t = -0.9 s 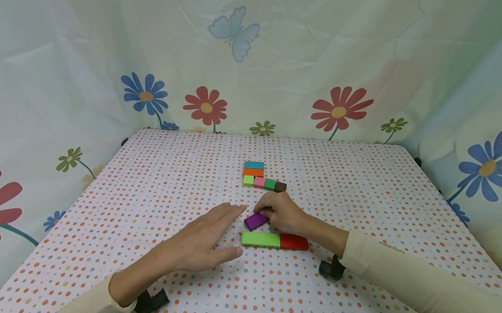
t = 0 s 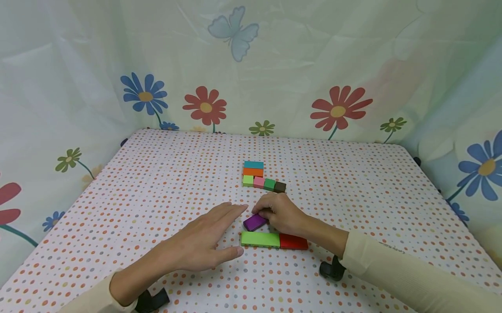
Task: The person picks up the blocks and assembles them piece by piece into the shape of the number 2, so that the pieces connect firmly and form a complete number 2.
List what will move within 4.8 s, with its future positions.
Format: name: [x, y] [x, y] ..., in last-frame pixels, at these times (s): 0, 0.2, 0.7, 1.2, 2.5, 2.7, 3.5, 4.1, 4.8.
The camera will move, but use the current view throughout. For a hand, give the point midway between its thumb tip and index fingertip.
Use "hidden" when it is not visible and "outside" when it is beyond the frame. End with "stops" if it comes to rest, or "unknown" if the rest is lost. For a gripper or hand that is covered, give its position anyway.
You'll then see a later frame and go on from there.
right hand: [267, 214] [267, 211] [272, 203] [281, 191] [284, 172] [282, 170] [275, 163] [271, 161] [268, 160]

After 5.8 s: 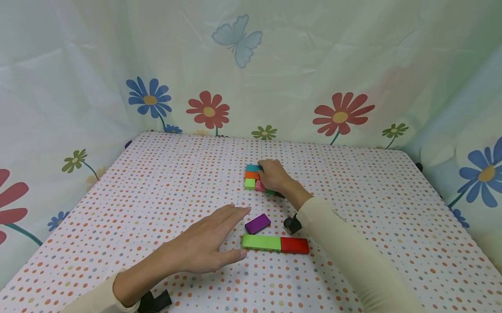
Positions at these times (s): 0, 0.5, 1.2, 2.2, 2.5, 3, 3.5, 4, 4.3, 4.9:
blue rectangular block: [253, 168] [254, 168] [255, 168] [267, 169] [271, 170] [277, 171] [286, 175] [295, 182] [300, 187] [296, 198]
right hand: [269, 166] [268, 167] [269, 168] [282, 167] [288, 168] [294, 169] [303, 173] [313, 178] [317, 184] [312, 193]

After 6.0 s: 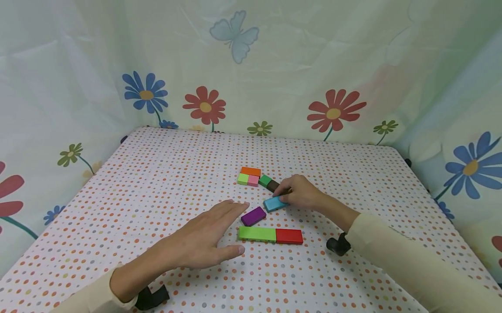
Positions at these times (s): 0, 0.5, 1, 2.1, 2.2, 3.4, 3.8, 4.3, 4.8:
right hand: [287, 197] [284, 200] [283, 199] [281, 201] [281, 201] [280, 202] [281, 201] [283, 186] [279, 181]

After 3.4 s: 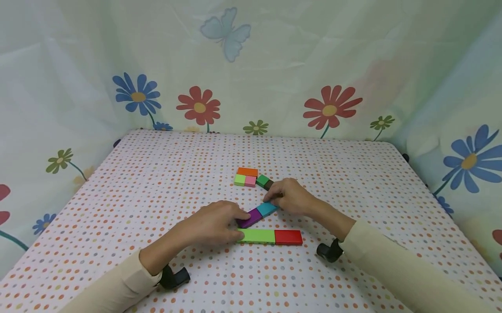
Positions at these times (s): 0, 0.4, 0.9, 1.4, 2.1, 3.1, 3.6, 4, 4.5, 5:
dark brown square block: [268, 184] [268, 184] [268, 184] [268, 184] [271, 184] [279, 189] [280, 192] stops
right hand: [278, 202] [279, 201] [280, 185] [277, 181] [280, 182] [287, 188] [289, 191] stops

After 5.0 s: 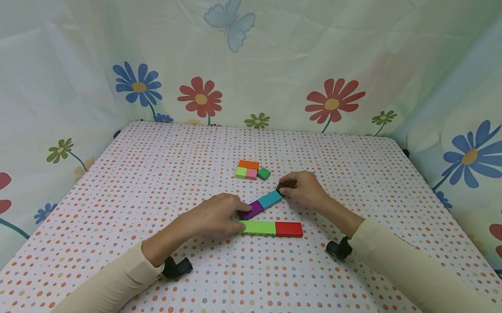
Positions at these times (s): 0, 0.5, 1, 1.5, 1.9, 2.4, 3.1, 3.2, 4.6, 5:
dark green square block: [264, 173] [264, 173] [264, 173] [264, 173] [262, 173] [265, 174] [270, 175] [270, 175] [278, 177] [278, 176]
right hand: [292, 186] [289, 180] [282, 173] [279, 170] [274, 172] [276, 172] [282, 172] [281, 172] [291, 175] [291, 175]

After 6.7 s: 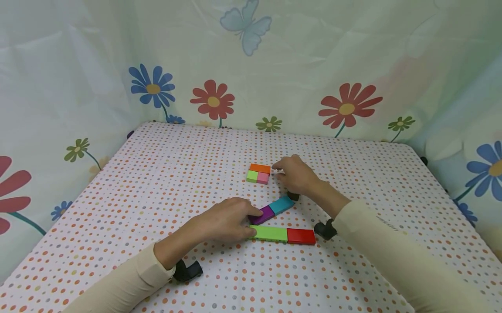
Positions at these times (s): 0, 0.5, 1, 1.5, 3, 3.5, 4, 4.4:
pink square block: [263, 178] [263, 178] [261, 178] [262, 179] [276, 173] [283, 169] stops
right hand: [285, 173] [276, 176] [273, 179] [273, 180] [286, 176] [294, 171] stops

